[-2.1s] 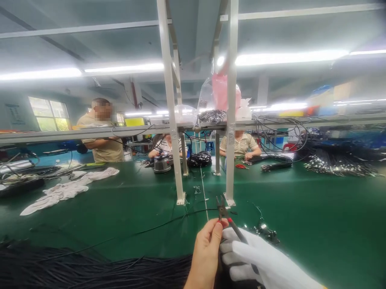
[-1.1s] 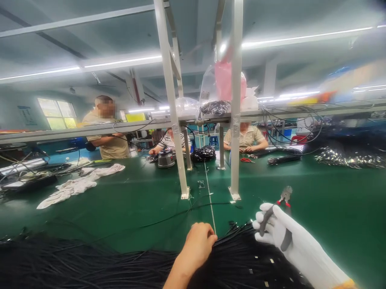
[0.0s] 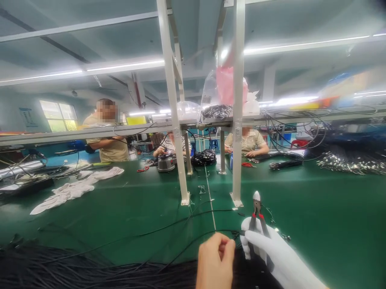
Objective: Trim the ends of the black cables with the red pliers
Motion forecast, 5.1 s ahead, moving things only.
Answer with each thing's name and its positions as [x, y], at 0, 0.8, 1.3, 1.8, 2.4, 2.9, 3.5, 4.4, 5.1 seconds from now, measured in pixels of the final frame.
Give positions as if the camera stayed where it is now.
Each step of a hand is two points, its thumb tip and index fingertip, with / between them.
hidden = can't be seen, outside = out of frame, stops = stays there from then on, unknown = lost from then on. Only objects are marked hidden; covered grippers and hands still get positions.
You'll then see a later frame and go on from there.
red-handled cutting pliers: [258, 217] [244, 235] [239, 237] [239, 237] [239, 239] [240, 238] [241, 239] [240, 243] [241, 240]
black cable with metal plug: [190, 244] [173, 234] [172, 232] [174, 230] [173, 230] [171, 233] [172, 234] [168, 238] [170, 231]
left hand: [234, 238]/[234, 252] [215, 221]/[212, 222] [220, 226]/[216, 226] [220, 226]/[217, 227] [218, 226]/[215, 228] [219, 226]/[217, 228] [219, 226]/[217, 227] [219, 226]/[216, 228] [214, 227]/[213, 229]
right hand: [244, 230]/[244, 229] [246, 239]/[246, 226] [245, 242]/[244, 222] [247, 240]/[246, 219] [248, 242]/[247, 225] [248, 241]/[245, 220] [249, 242]/[248, 224] [246, 246]/[255, 252] [245, 242]/[246, 225]

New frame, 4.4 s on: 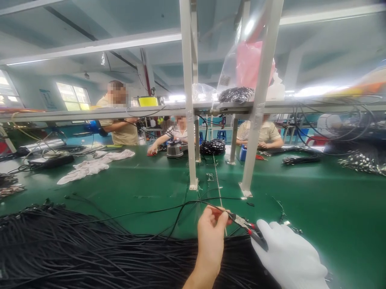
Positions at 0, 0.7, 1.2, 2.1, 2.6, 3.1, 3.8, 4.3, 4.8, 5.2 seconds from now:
red-handled cutting pliers: [249, 228] [251, 225] [247, 230] [247, 237] [247, 233] [247, 229] stops
black cable with metal plug: [179, 216] [181, 210] [183, 211] [184, 212] [182, 211] [179, 207] [179, 205] [177, 205] [175, 208] [175, 208]
left hand: [230, 210]/[227, 211] [226, 210]/[223, 212] [231, 220]/[227, 222] [230, 229]/[223, 229] [230, 225]/[223, 225] [225, 212]/[220, 215] [229, 213]/[224, 214] stops
right hand: [255, 232]/[264, 238] [255, 228]/[257, 212] [252, 231]/[255, 208] [258, 236]/[256, 227] unknown

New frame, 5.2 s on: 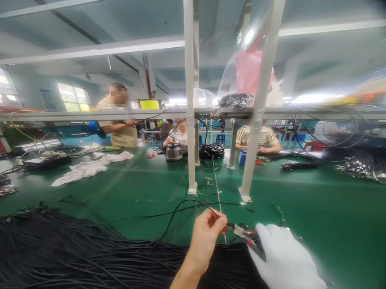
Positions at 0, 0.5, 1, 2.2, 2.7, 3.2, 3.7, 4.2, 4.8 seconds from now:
red-handled cutting pliers: [247, 236] [251, 239] [243, 231] [241, 231] [246, 232] [243, 237] [243, 238] [246, 237] [252, 247]
black cable with metal plug: [174, 214] [176, 213] [170, 224] [174, 227] [179, 209] [182, 215] [178, 212] [183, 219] [191, 227]
left hand: [229, 216]/[225, 220] [232, 227]/[231, 221] [220, 218]/[224, 214] [221, 218]/[225, 213] [217, 207]/[219, 215] [222, 213]/[223, 221] [229, 214]/[229, 227] [235, 230]/[230, 243] [230, 231]/[227, 246]
right hand: [250, 238]/[258, 233] [255, 240]/[265, 247] [249, 239]/[251, 225] [249, 235]/[254, 242] [250, 234]/[252, 218] [247, 238]/[249, 219] [246, 239]/[248, 221] [250, 238]/[252, 230] [247, 259]/[258, 281]

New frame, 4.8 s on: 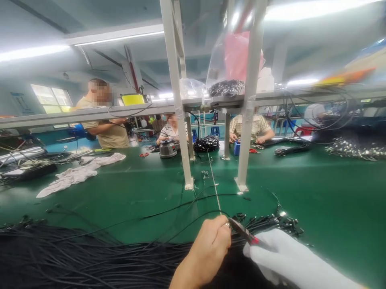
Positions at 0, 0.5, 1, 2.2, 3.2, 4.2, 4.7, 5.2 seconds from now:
red-handled cutting pliers: [250, 238] [262, 193] [251, 215] [248, 221] [245, 220] stops
black cable with metal plug: [187, 226] [189, 214] [184, 217] [187, 214] [186, 213] [186, 210] [183, 212] [181, 214]
left hand: [227, 226]/[224, 241] [228, 218]/[230, 233] [225, 217]/[232, 217] [228, 220]/[224, 230] [230, 216]/[225, 226] [232, 217]/[227, 228] unknown
right hand: [246, 250]/[258, 271] [258, 200]/[259, 210] [255, 214]/[257, 200] [254, 220]/[254, 206] [251, 218]/[253, 205] [251, 218]/[250, 206] unknown

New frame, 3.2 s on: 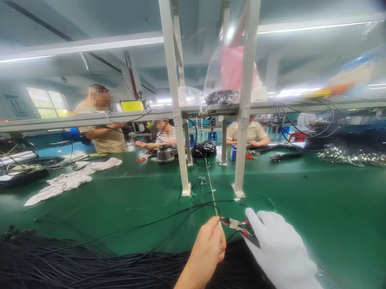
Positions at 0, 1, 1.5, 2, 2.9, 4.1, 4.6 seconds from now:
red-handled cutting pliers: [242, 227] [241, 227] [241, 228] [241, 229] [238, 243] [232, 200] [231, 219]
black cable with metal plug: [184, 221] [183, 218] [181, 220] [179, 221] [179, 243] [169, 237] [173, 227]

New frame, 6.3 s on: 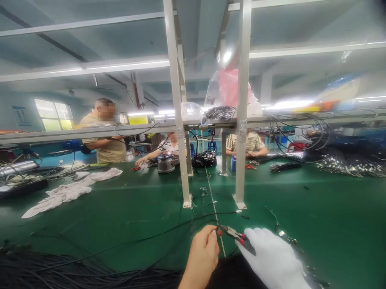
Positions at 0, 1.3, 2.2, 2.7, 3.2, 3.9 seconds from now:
red-handled cutting pliers: [239, 238] [248, 250] [235, 249] [242, 251] stops
black cable with metal plug: [183, 234] [179, 270] [213, 236] [221, 236] stops
left hand: [220, 229]/[223, 233] [225, 249]/[228, 271] [217, 235]/[215, 243] [223, 239]/[222, 245] [221, 233]/[222, 248] [223, 233]/[221, 244]
right hand: [244, 236]/[252, 244] [261, 269]/[271, 275] [240, 255]/[250, 267] [243, 255]/[255, 270] stops

